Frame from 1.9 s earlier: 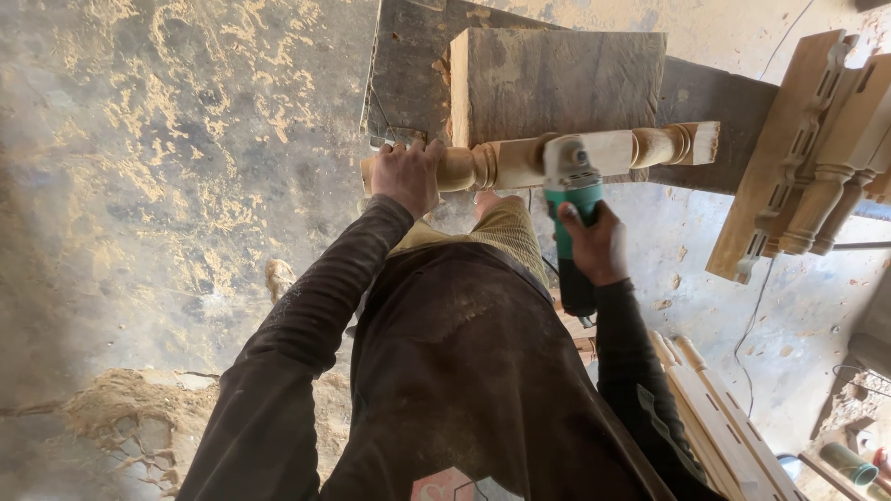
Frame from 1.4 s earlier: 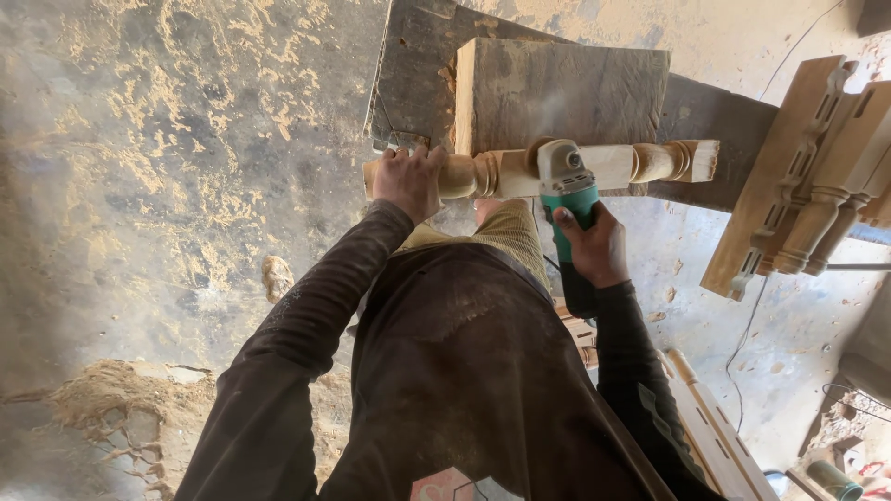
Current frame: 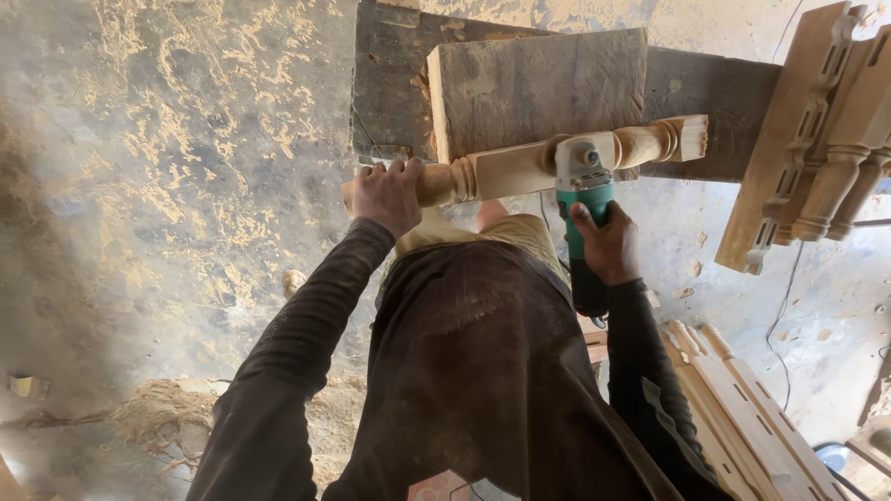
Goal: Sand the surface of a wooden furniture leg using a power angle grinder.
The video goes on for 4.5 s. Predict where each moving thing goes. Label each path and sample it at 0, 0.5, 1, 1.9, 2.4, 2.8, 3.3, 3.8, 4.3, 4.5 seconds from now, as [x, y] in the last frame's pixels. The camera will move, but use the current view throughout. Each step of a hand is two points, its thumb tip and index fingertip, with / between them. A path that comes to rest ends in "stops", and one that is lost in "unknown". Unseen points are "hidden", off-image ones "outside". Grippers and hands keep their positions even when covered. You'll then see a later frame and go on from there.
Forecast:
green angle grinder: [586, 212] [532, 223] [618, 216] [580, 224] [525, 231] [609, 232] [565, 236] [566, 224] [624, 190] [608, 186]
turned wooden furniture leg: [526, 167] [526, 165] [529, 166] [521, 165] [522, 158] [522, 162] [524, 157] [520, 158] [516, 139] [513, 142]
left hand: [410, 197]/[411, 173] [408, 194]/[409, 172] [408, 193]/[408, 168] [403, 193]/[405, 167] [397, 192]/[400, 162] [396, 191]/[401, 160] [402, 191]/[403, 157] [401, 191]/[401, 157] [404, 187]/[397, 148] [402, 188]/[395, 153]
right hand: [575, 204]/[581, 213] [512, 230]/[533, 213] [602, 211]/[615, 213] [568, 219]/[584, 224] [507, 236]/[527, 217] [595, 223]/[602, 227] [553, 235]/[565, 230] [551, 232]/[564, 216] [618, 182]/[623, 197] [598, 185]/[603, 194]

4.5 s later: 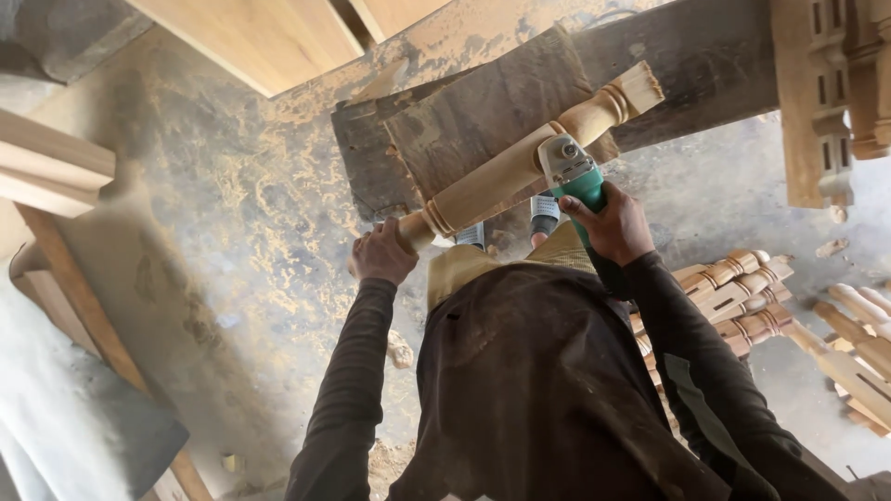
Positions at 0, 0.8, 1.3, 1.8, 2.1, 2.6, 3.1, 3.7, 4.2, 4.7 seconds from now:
green angle grinder: [581, 196] [529, 237] [592, 202] [668, 166] [680, 149] [682, 126] [684, 121] [693, 150] [701, 148] [691, 116]
turned wooden furniture leg: [498, 180] [530, 171] [528, 174] [484, 179] stops
left hand: [410, 253]/[396, 227] [425, 250]/[417, 220] [433, 248]/[417, 216] [496, 194]/[445, 163] [499, 185]/[455, 177] [505, 191]/[462, 183] stops
right hand: [562, 201]/[587, 203] [511, 252]/[543, 241] [571, 204]/[593, 205] [652, 160]/[670, 165] [661, 150]/[679, 145] [664, 128]/[680, 127] [668, 122]/[684, 124] [674, 152]/[689, 149] [683, 149]/[700, 149] [671, 115]/[688, 121]

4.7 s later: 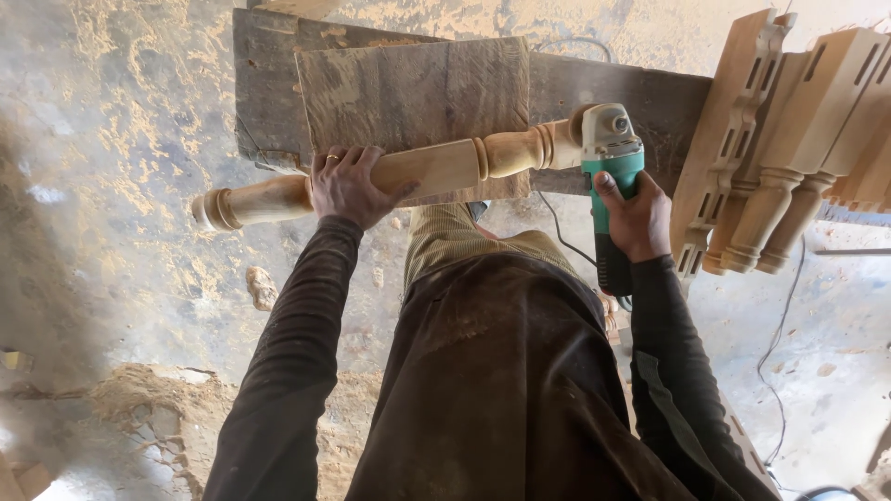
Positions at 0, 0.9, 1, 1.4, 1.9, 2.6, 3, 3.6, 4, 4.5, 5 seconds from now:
green angle grinder: [613, 184] [614, 222] [618, 218] [602, 198] [613, 183] [579, 239] [496, 253] [437, 274] [381, 277] [410, 276] [491, 263]
left hand: [418, 187]/[375, 161] [417, 183]/[376, 155] [417, 182]/[376, 156] [418, 182]/[374, 159] [418, 185]/[375, 158] [406, 188]/[367, 142] [455, 286]/[468, 256] [436, 287]/[450, 273] [382, 292]/[398, 271] [411, 292]/[429, 267] [499, 279]/[512, 261]
right hand: [594, 177]/[611, 185] [597, 219]/[616, 215] [602, 215]/[620, 214] [586, 194]/[606, 197] [598, 180]/[612, 186] [561, 236]/[578, 227] [476, 257]/[502, 247] [428, 277]/[444, 271] [365, 282]/[387, 267] [389, 285]/[417, 265] [472, 265]/[494, 257]

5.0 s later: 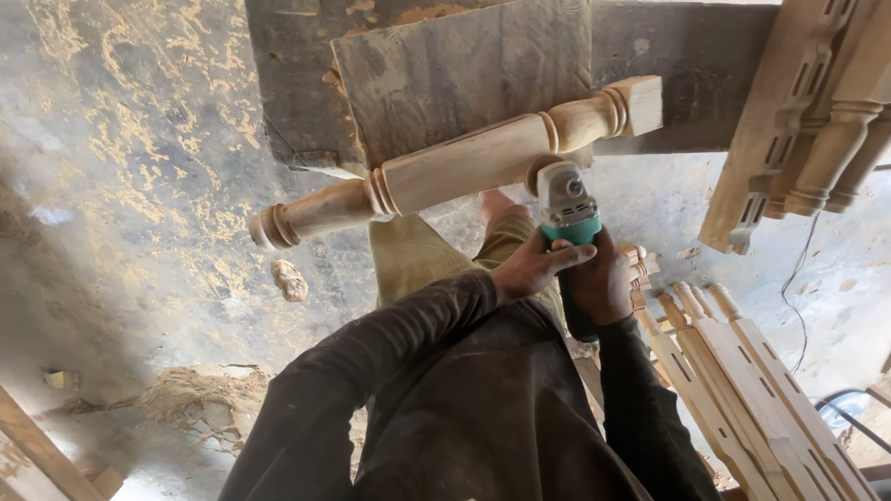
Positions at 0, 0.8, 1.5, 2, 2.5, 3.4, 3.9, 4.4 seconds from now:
green angle grinder: [572, 237] [540, 240] [456, 254] [532, 233] [559, 225] [507, 231] [565, 212] [466, 223]
left hand: [588, 253]/[586, 231] [554, 257]/[543, 226] [470, 271]/[474, 243] [546, 251]/[546, 225] [573, 242]/[549, 216] [521, 244]/[515, 218] [581, 229]/[560, 208] [482, 241]/[478, 214]
right hand: [555, 242]/[574, 230] [527, 247]/[537, 232] [438, 271]/[460, 243] [514, 244]/[530, 229] [543, 227]/[559, 220] [488, 242]/[507, 220] [552, 215]/[566, 208] [448, 236]/[470, 215]

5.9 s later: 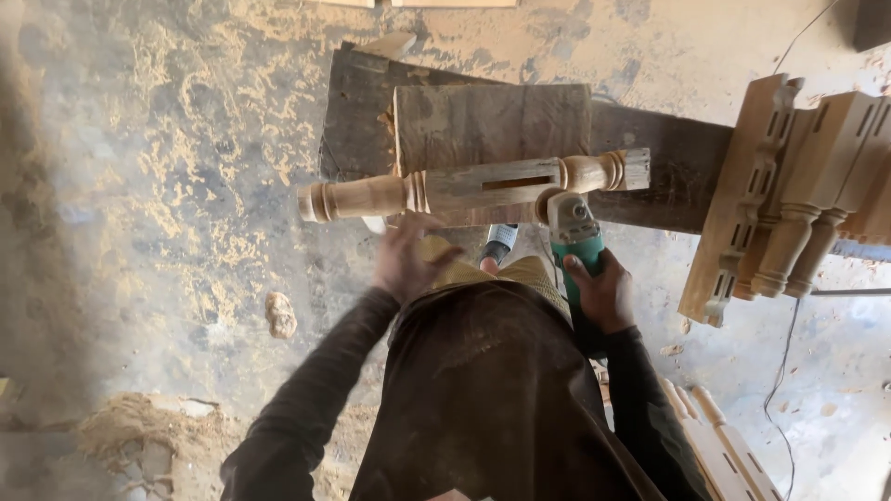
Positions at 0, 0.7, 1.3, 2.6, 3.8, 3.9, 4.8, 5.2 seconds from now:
green angle grinder: [579, 259] [496, 263] [534, 258] [491, 231] [591, 226] [586, 225] [518, 228] [493, 226]
left hand: [460, 253]/[436, 227] [510, 269]/[502, 251] [549, 268]/[542, 256] [507, 238]/[501, 227] [608, 231]/[586, 227] [603, 232]/[581, 229] [533, 235]/[523, 229] [511, 236]/[500, 232]
right hand: [567, 259]/[583, 260] [487, 268]/[500, 256] [520, 262]/[535, 254] [480, 239]/[493, 224] [586, 228]/[589, 224] [582, 227]/[586, 225] [503, 228]/[519, 223] [476, 228]/[493, 214]

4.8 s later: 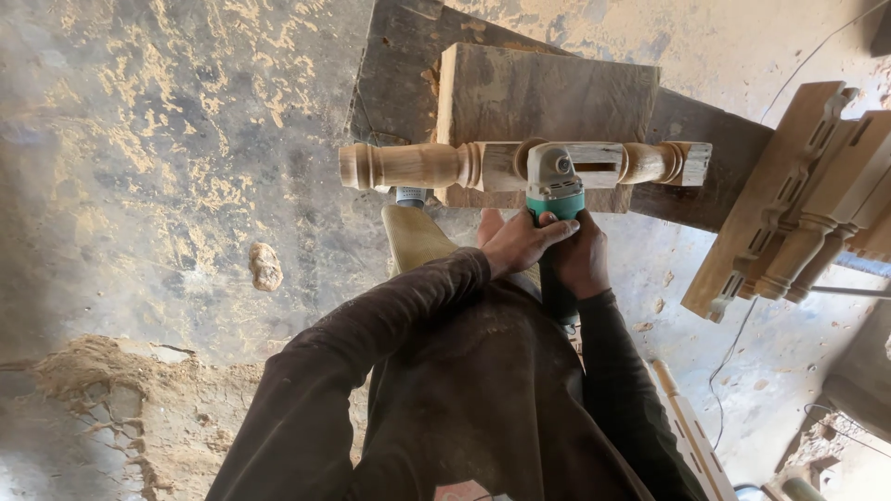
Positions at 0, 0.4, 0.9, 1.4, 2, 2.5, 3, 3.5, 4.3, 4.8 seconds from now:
green angle grinder: [555, 216] [531, 211] [573, 216] [605, 226] [533, 223] [551, 225] [601, 237] [519, 240] [604, 240] [562, 249]
left hand: [573, 225]/[554, 215] [550, 224]/[532, 216] [589, 225]/[577, 218] [625, 236]/[598, 230] [549, 235]/[534, 219] [564, 238]/[559, 233] [618, 249]/[580, 236] [537, 253]/[528, 237] [621, 253]/[596, 244] [575, 263]/[555, 248]
right hand: [543, 215]/[557, 211] [519, 213]/[534, 199] [560, 219]/[575, 214] [599, 224]/[605, 225] [523, 226]/[539, 218] [538, 229]/[552, 219] [589, 237]/[600, 237] [513, 247]/[533, 235] [589, 244]/[607, 236] [551, 252]/[566, 245]

